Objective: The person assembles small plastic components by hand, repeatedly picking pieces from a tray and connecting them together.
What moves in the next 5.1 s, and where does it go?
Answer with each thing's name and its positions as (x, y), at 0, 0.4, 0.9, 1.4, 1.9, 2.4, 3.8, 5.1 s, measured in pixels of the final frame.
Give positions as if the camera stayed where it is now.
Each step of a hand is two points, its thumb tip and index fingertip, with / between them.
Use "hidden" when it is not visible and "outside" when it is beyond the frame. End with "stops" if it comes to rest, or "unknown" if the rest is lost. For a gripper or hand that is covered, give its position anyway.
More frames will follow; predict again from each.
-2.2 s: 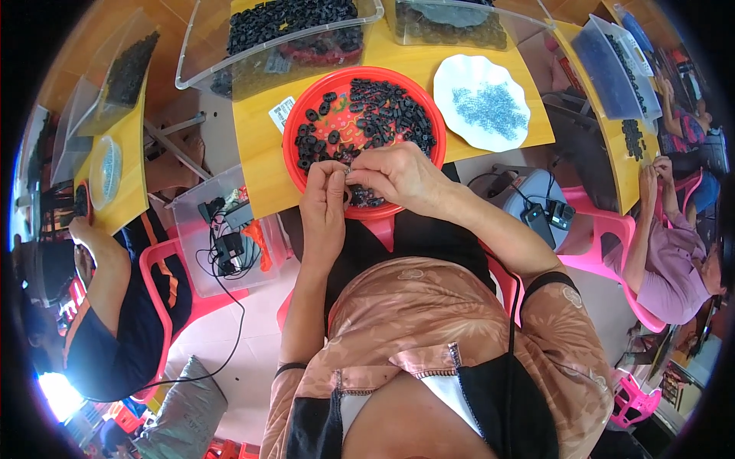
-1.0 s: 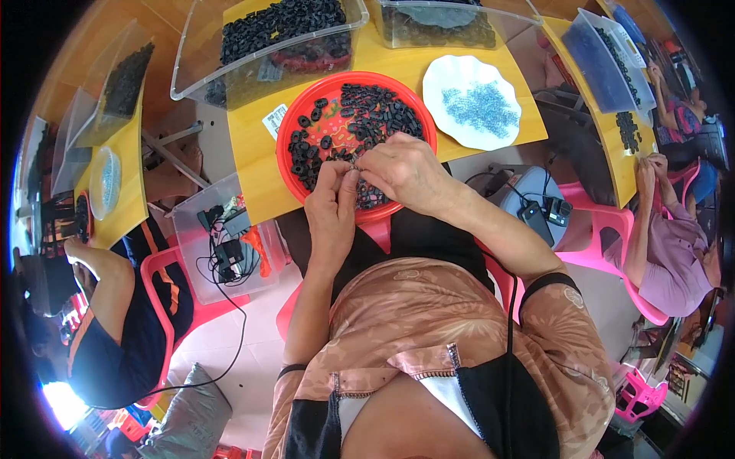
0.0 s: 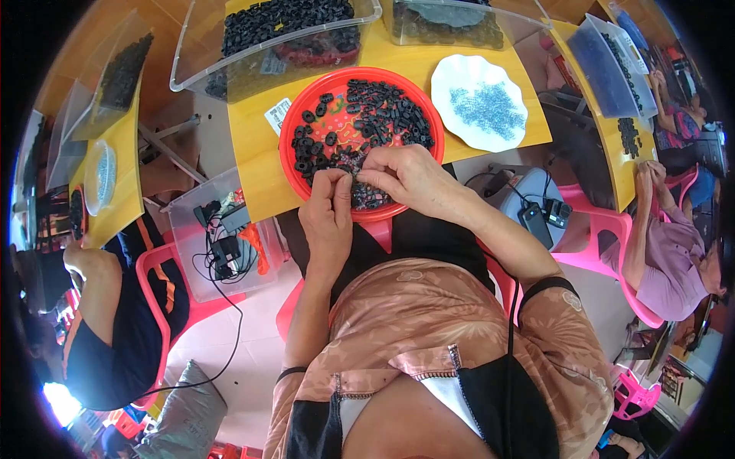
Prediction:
black oval plastic housing: hidden hidden hidden (334, 198) (321, 198) (330, 199) (372, 185) hidden
left hand: (346, 178)/(344, 182) (355, 183)/(347, 191) (338, 179)/(339, 188) (323, 176)/(331, 184) (309, 172)/(318, 183) (320, 176)/(329, 185) (375, 196)/(370, 177) (385, 260)/(388, 254)
right hand: (366, 180)/(377, 177) (366, 173)/(370, 164) (374, 123)/(367, 109) (366, 116)/(352, 103) (387, 167)/(392, 157) (379, 166)/(379, 163) (387, 177)/(380, 167) (402, 227)/(386, 237)

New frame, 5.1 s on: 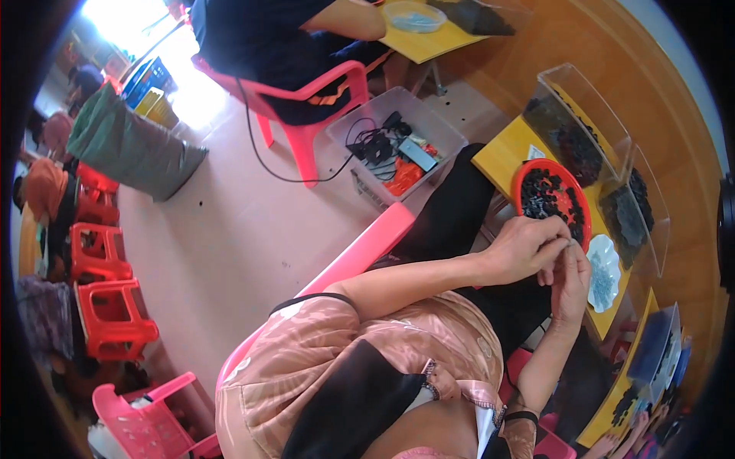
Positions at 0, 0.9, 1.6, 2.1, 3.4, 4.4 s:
left hand: (563, 241)/(561, 243) (580, 233)/(579, 240) (565, 210)/(573, 215) (562, 224)/(565, 236) (538, 212)/(546, 209) (544, 257)/(551, 250)
right hand: (572, 244)/(554, 243) (579, 248)/(572, 252) (570, 237)/(573, 235) (567, 254)/(579, 248) (592, 252)/(595, 250) (549, 271)/(550, 278)

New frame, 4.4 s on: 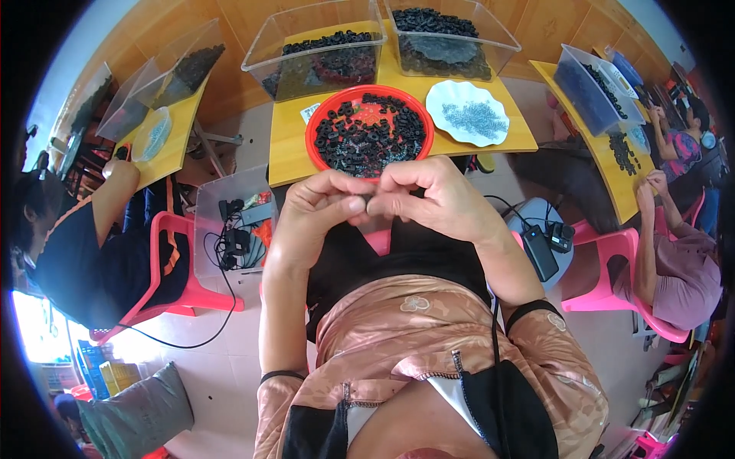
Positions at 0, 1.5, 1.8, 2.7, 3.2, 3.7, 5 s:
left hand: (361, 203)/(363, 187) (346, 200)/(355, 190) (340, 197)/(351, 188) (342, 197)/(342, 189) (345, 198)/(342, 193) (349, 200)/(347, 195) (338, 205)/(338, 197)
right hand: (376, 210)/(388, 209) (358, 156)/(351, 150) (351, 188)/(343, 185) (354, 190)/(354, 191) (352, 192)/(353, 196) (359, 193)/(360, 200) (345, 204)/(350, 208)

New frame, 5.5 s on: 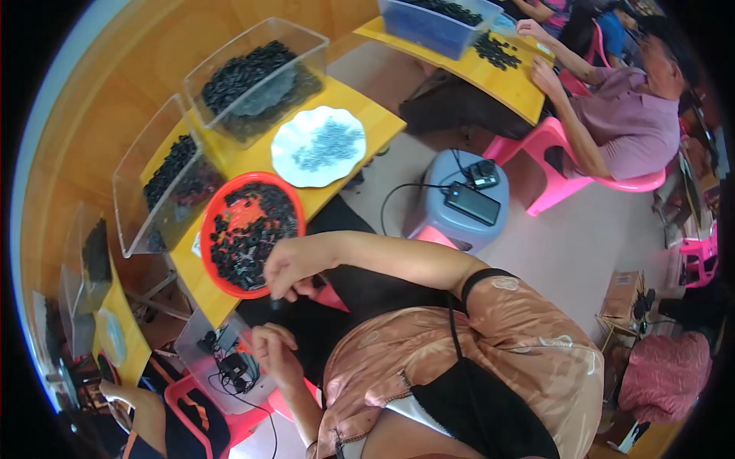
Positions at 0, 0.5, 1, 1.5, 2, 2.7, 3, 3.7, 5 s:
black oval plastic housing: hidden hidden hidden hidden hidden hidden hidden (230, 236) (253, 269)
left hand: (270, 333)/(279, 342) (312, 385)/(315, 394) (330, 414)/(330, 420) (326, 422)/(323, 425) (299, 406)/(296, 409) (284, 371)/(282, 366) (224, 235)/(217, 232) (226, 242)/(233, 234) (251, 272)/(248, 262)
right hand: (277, 298)/(285, 297) (238, 78)/(243, 81) (243, 185)/(246, 183) (245, 204)/(245, 200) (245, 202)/(244, 198) (230, 209)/(234, 204) (242, 215)/(243, 210) (234, 222)/(229, 220) (247, 265)/(237, 254)

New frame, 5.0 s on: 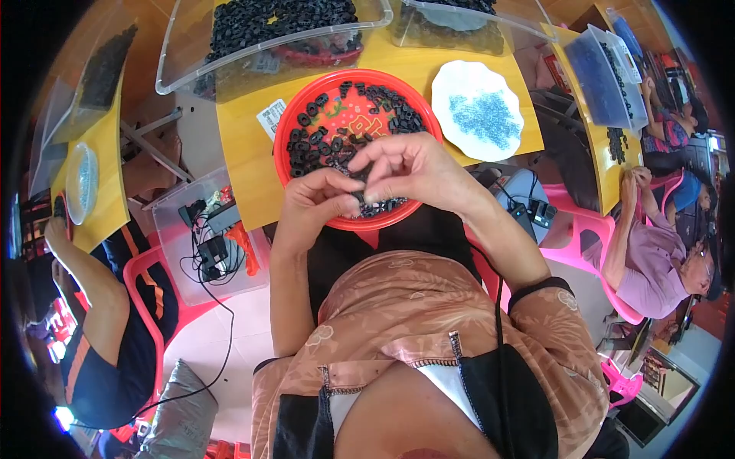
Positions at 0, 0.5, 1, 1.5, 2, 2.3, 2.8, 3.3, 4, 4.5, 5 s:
black oval plastic housing: (357, 195) (336, 166) (319, 175) (319, 174) (332, 179) (335, 182) (350, 187) hidden hidden hidden hidden
left hand: (353, 197)/(354, 183) (335, 173)/(336, 155) (313, 178)/(313, 165) (314, 177)/(314, 166) (328, 183)/(327, 176) (335, 188)/(334, 181) (350, 192)/(350, 180) (335, 179)/(337, 170) (325, 171)/(321, 152) (306, 171)/(306, 146) (309, 172)/(313, 154)
right hand: (368, 196)/(357, 172) (358, 141)/(360, 139) (344, 131)/(347, 122) (335, 173)/(324, 166) (346, 178)/(329, 162) (350, 184)/(339, 168) (358, 188)/(364, 189) (370, 75)/(366, 79) (331, 126)/(340, 118) (343, 149)/(341, 142) (333, 132)/(328, 122)

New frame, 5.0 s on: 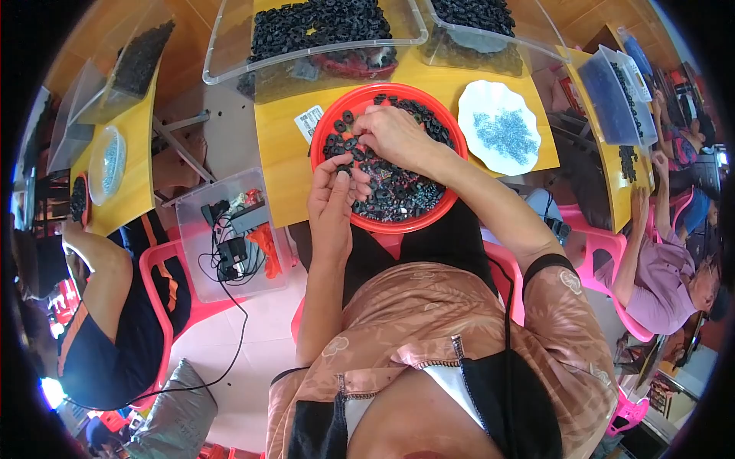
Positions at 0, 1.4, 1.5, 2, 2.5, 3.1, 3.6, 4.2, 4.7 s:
black oval plastic housing: (345, 170) (345, 170) (346, 169) (354, 174) (369, 185) (365, 178) stops
small black plastic insert: hidden hidden hidden hidden hidden (378, 103) (378, 120) (369, 167) (369, 166)
left hand: (343, 174)/(347, 158) (342, 174)/(343, 157) (346, 174)/(346, 156) (354, 176)/(352, 165) (369, 188)/(371, 181) (362, 181)/(363, 173) unknown
right hand: (365, 141)/(360, 132) (381, 156)/(383, 154) (382, 155)/(383, 150) (372, 173)/(368, 170) (383, 180)/(380, 173) (389, 110)/(387, 103) (381, 125)/(386, 118) (377, 170)/(368, 164) (376, 172)/(367, 165)

